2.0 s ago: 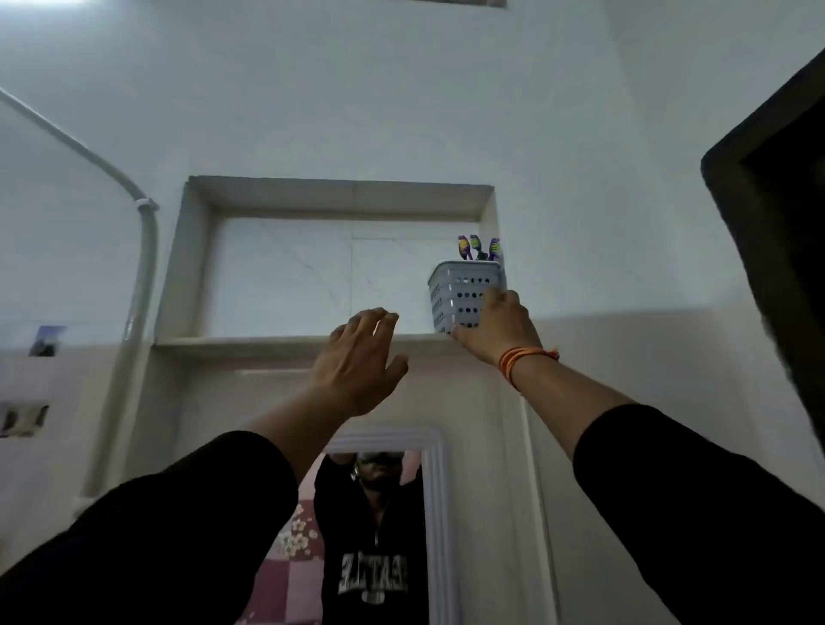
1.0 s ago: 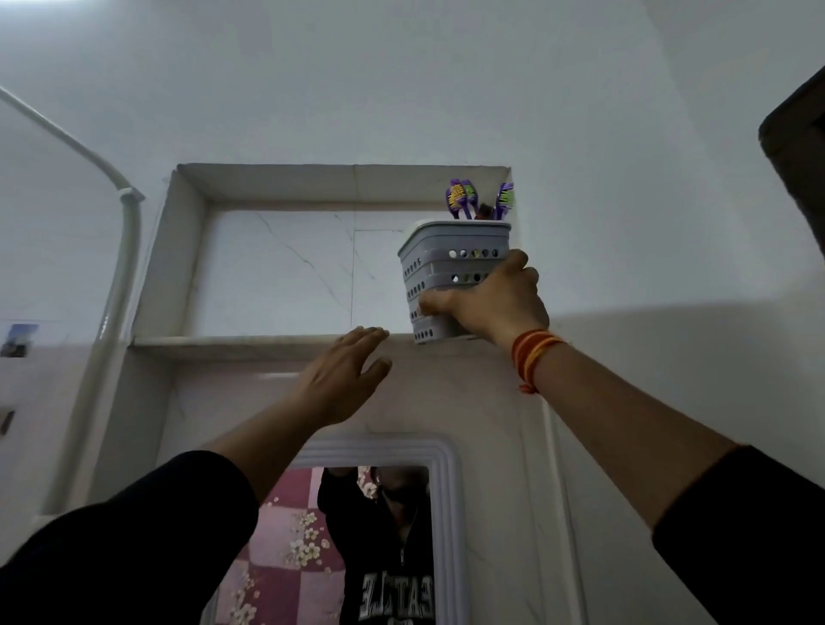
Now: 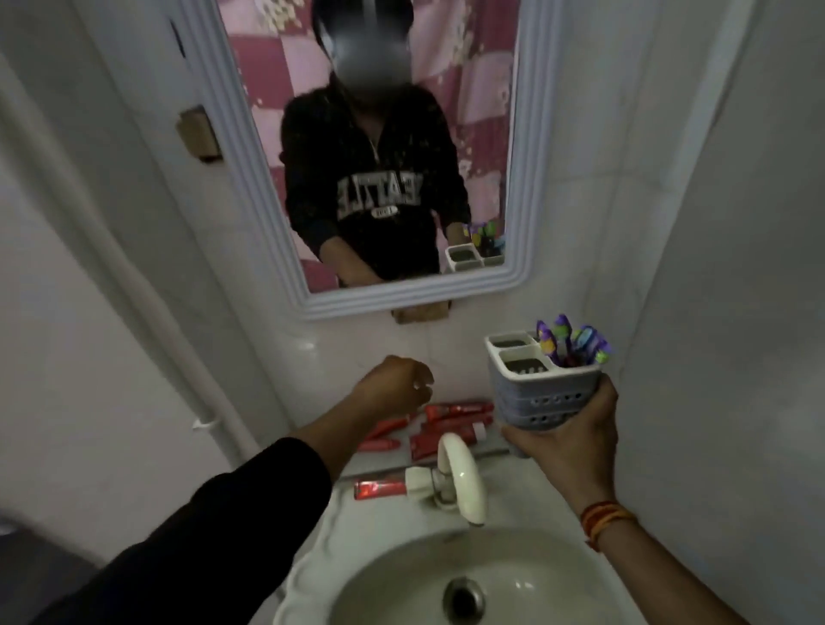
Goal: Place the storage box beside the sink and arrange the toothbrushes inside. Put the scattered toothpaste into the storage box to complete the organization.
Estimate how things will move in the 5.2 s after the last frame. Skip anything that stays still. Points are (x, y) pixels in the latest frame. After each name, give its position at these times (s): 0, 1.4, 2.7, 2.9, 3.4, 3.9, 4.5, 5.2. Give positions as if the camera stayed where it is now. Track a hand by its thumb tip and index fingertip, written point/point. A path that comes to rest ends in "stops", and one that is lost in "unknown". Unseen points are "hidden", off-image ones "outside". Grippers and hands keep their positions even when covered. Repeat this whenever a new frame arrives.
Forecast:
gray toothbrush storage box: (544, 383) (518, 476) (517, 475) (516, 477) (520, 479) (516, 477) (520, 475) (524, 472)
red toothpaste tube with white cap: (447, 439) (534, 433) (530, 437) (530, 437) (536, 441) (533, 437) stops
small red toothpaste tube: (454, 410) hidden (481, 403) (498, 398) (530, 443) (523, 453) (525, 449) (528, 448)
small red toothpaste tube: (454, 423) (454, 423) (454, 423) (454, 423) (464, 418) (473, 414) (501, 408) (516, 490)
left hand: (427, 395)/(429, 383) (534, 424)/(543, 422) (470, 430)/(462, 416) (487, 396)/(486, 389) (538, 417)/(524, 422) (461, 429)/(460, 412) (503, 391)/(507, 375) (388, 497)/(389, 482)
right hand: (496, 433)/(577, 372) (487, 522)/(536, 476) (490, 527)/(533, 480) (492, 531)/(533, 480) (490, 524)/(544, 464) (492, 529)/(535, 474) (493, 525)/(540, 464) (492, 514)/(529, 471)

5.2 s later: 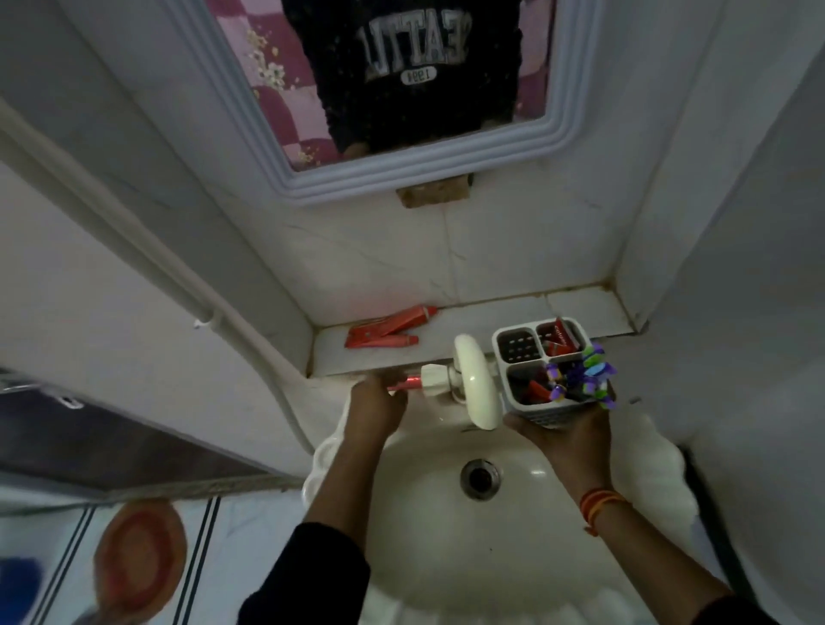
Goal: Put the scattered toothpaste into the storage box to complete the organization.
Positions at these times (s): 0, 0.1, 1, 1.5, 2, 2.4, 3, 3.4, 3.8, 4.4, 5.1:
small red toothpaste tube: (538, 390) (530, 390) (527, 395) (550, 395) (554, 394) (550, 393) (532, 386) (538, 390) (543, 392) (532, 388) (539, 394)
small red toothpaste tube: (405, 384) (405, 383) (449, 313) (549, 332) (534, 383) (520, 394) stops
small red toothpaste tube: (384, 341) (384, 341) (384, 341) (384, 341) (384, 341) (384, 341) (388, 325) (505, 335) (503, 347) stops
large red toothpaste tube: (394, 322) (394, 322) (394, 322) (394, 322) (394, 322) (394, 322) (394, 322) (402, 323) (408, 324) (415, 325) (484, 300)
left hand: (402, 392)/(404, 377) (401, 404)/(402, 380) (441, 292)/(429, 269) (536, 306)/(545, 307) (533, 363)/(541, 352) (446, 308)/(445, 310) (427, 310)/(420, 299) (498, 334)/(507, 315) (459, 304)/(453, 307) (405, 345)/(394, 319) (489, 284)/(484, 269)
right hand: (508, 415)/(555, 370) (506, 415)/(548, 373) (499, 420)/(547, 371) (504, 421)/(565, 368) (506, 420)/(573, 367) (508, 423)/(565, 367) (507, 421)/(551, 374) (504, 423)/(555, 370) (512, 422)/(550, 378) (512, 422)/(554, 375) (506, 419)/(553, 369)

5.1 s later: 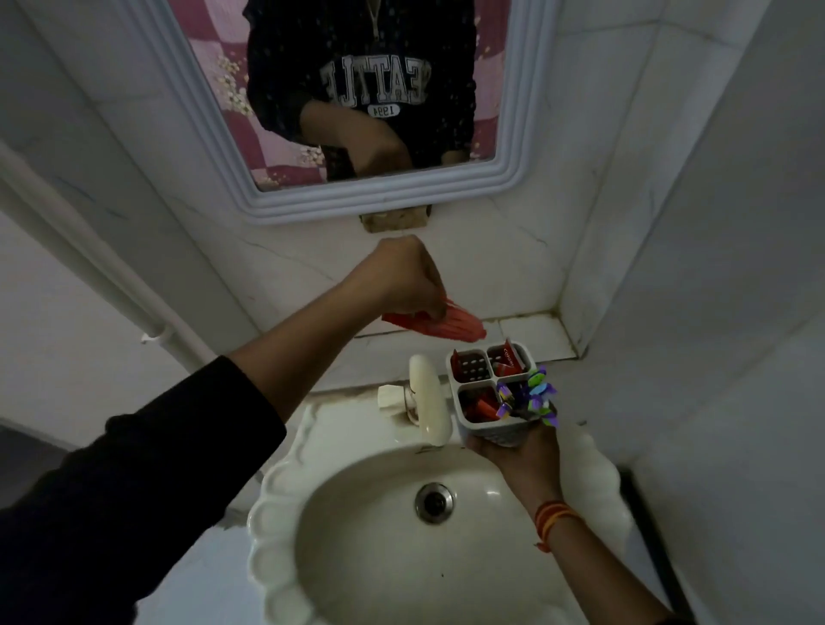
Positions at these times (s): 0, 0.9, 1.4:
gray toothbrush storage box: (496, 392) (525, 336) (541, 308)
red toothpaste tube with white cap: (512, 356) (542, 302) (554, 276)
small red toothpaste tube: (505, 369) (534, 313) (546, 284)
small red toothpaste tube: (486, 410) (510, 353) (526, 316)
small red toothpaste tube: (458, 366) (543, 293) (572, 269)
large red toothpaste tube: (438, 321) (502, 311) (521, 285)
left hand: (443, 306)/(439, 292) (502, 258)/(481, 293) (506, 262)/(498, 285)
right hand: (458, 437)/(504, 390) (482, 375)/(549, 344) (500, 348)/(561, 310)

